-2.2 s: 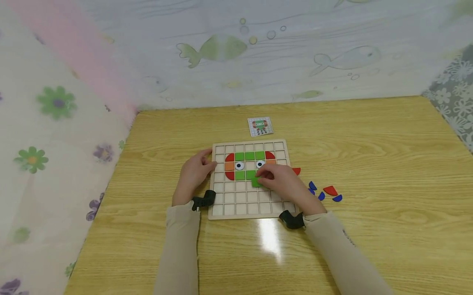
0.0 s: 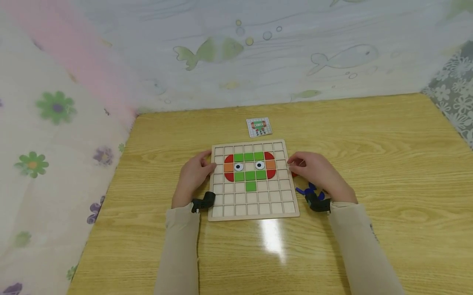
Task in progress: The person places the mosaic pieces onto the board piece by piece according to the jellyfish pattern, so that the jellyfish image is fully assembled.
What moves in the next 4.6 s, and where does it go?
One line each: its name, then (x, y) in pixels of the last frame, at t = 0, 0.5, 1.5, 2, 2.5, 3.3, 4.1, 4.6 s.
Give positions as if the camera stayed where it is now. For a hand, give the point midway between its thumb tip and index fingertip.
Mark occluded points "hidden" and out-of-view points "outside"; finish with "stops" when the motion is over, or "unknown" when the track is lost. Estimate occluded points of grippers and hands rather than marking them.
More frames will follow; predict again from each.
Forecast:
red quarter-circle tile: (294, 173) (295, 172) (298, 163) (280, 165) (263, 168) (248, 180) (239, 186) (240, 187)
right hand: (286, 166) (291, 172) (291, 167) (274, 167) (257, 170) (242, 178) (237, 183) (239, 185)

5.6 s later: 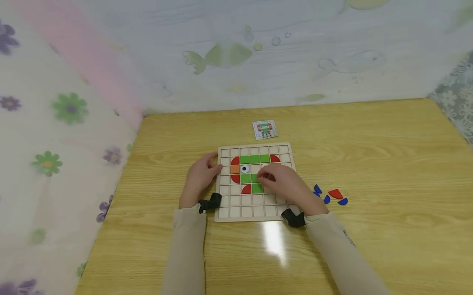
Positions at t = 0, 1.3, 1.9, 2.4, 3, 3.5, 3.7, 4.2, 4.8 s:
red quarter-circle tile: (336, 194) hidden (336, 193) (334, 190) (337, 183) (323, 175) (315, 176) (293, 175) (275, 183)
right hand: (256, 180) (322, 186) (326, 190) (328, 191) (332, 186) (316, 178) (308, 179) (286, 179) (272, 183)

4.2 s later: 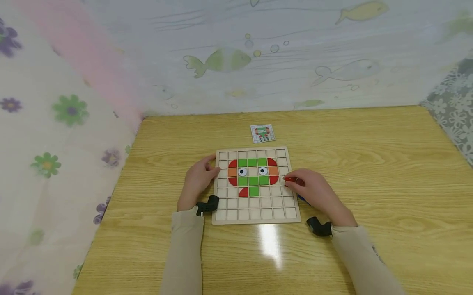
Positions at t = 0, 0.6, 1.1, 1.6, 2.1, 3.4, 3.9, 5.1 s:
red quarter-circle tile: (290, 179) (272, 186) (266, 187) (263, 190) stops
right hand: (283, 182) (269, 186) (264, 186) (262, 190) (263, 191) (297, 182) (308, 188) (309, 187)

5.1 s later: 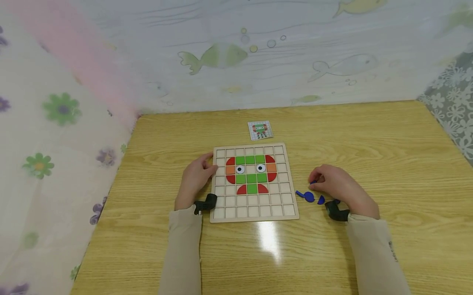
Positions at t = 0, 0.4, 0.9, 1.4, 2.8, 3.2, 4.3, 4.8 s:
blue semicircle tile: (313, 182) (314, 179) (315, 176) (309, 175) (267, 177) (248, 190) (241, 195) (240, 197)
right hand: (307, 184) (308, 181) (312, 177) (304, 177) (260, 183) (244, 191) (236, 197) (235, 201)

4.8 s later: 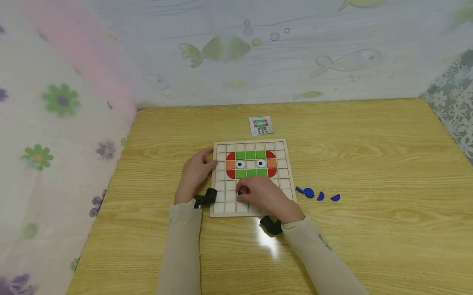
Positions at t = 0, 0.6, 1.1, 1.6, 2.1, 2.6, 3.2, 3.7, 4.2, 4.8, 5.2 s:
blue semicircle tile: (299, 190) (299, 190) hidden hidden hidden (303, 189) (301, 188) (292, 178) (271, 185) (246, 199) (240, 203)
right hand: (235, 197) (236, 195) (247, 187) (271, 185) (290, 183) (297, 188) (297, 190) (288, 182) (265, 188) (242, 199) (236, 204)

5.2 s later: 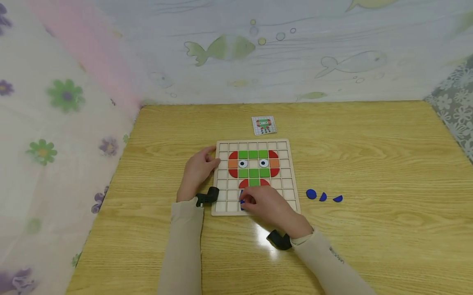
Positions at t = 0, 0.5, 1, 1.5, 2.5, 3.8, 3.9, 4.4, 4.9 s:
right hand: (239, 204) (238, 205) (239, 205) (239, 206) (271, 182) (304, 191) (306, 193) (310, 191) (309, 189)

